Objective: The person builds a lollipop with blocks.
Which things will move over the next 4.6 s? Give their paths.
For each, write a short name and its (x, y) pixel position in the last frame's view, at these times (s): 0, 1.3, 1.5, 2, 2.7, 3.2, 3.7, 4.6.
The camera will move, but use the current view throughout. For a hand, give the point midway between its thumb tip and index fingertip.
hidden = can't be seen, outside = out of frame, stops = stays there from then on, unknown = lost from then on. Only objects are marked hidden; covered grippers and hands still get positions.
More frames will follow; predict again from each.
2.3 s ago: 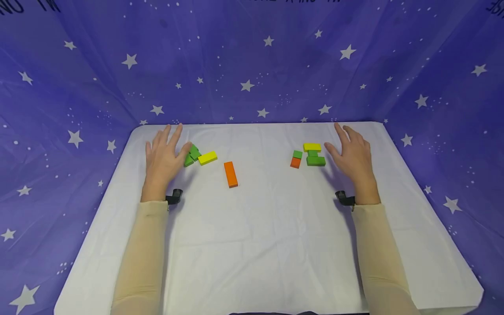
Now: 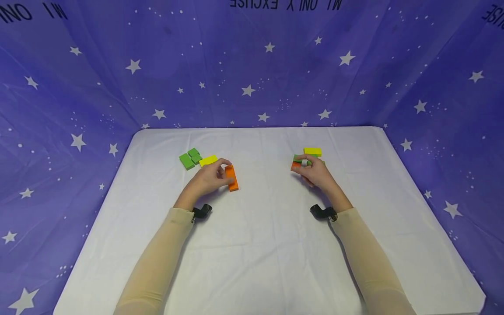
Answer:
long orange block: (232, 178) (248, 184) (253, 187) (258, 190) (262, 195) (265, 197) stops
small orange square block: (296, 166) (296, 166) (296, 166) (291, 168) (279, 171) (273, 173) (268, 175) (265, 178)
left hand: (230, 174) (246, 185) (251, 188) (258, 193) (262, 197) (264, 199) stops
right hand: (293, 164) (296, 168) (296, 168) (291, 167) (278, 171) (272, 173) (266, 174) (264, 178)

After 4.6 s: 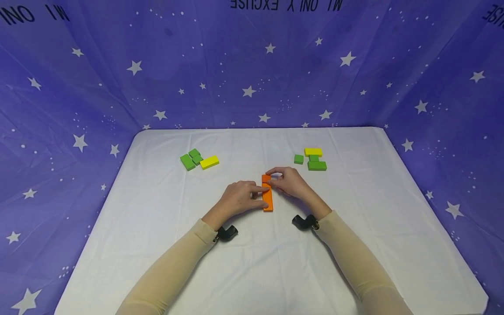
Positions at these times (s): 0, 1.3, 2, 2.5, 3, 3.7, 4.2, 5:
right hand: (265, 179) (267, 179) (267, 179) (268, 178) (273, 172) (298, 153) (316, 146) (322, 148)

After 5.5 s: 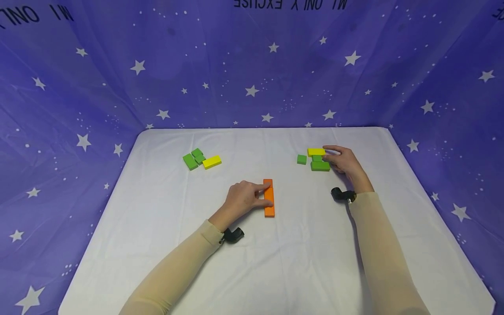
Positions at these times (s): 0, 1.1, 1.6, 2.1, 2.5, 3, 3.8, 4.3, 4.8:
yellow rectangular block: (317, 151) (317, 148) (309, 142) (298, 147) (293, 150) (284, 156) (272, 166) (270, 171) (269, 175)
right hand: (324, 151) (325, 149) (315, 144) (305, 149) (300, 151) (290, 157) (278, 167) (276, 171) (275, 175)

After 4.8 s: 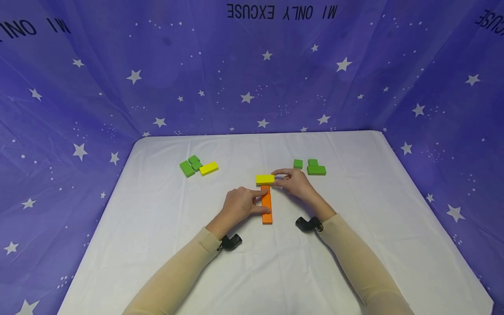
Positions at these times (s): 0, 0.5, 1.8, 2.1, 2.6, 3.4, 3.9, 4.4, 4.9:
right hand: (271, 179) (271, 182) (271, 185) (271, 186) (271, 187) (284, 168) (296, 162) (301, 163) (300, 165)

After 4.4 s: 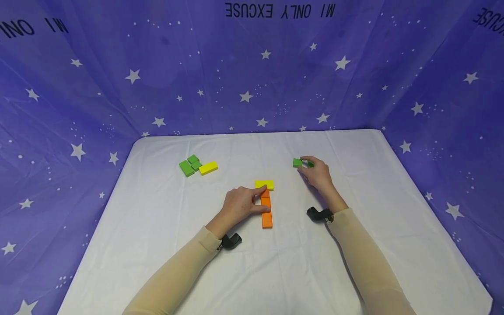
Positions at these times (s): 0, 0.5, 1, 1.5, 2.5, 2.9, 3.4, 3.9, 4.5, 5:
small green square block: (297, 163) (297, 163) (295, 163) (290, 162) (273, 172) (270, 175) (269, 177) stops
right hand: (300, 162) (300, 164) (298, 164) (292, 162) (276, 171) (272, 175) stops

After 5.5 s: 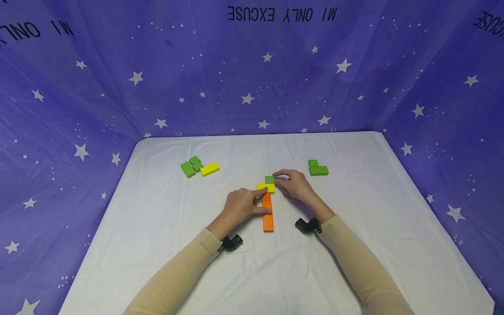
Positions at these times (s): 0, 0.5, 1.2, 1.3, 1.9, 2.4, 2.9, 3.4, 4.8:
right hand: (273, 178) (285, 168) (308, 158) (310, 158) (317, 161) (315, 161) (313, 163) (312, 164) (307, 160)

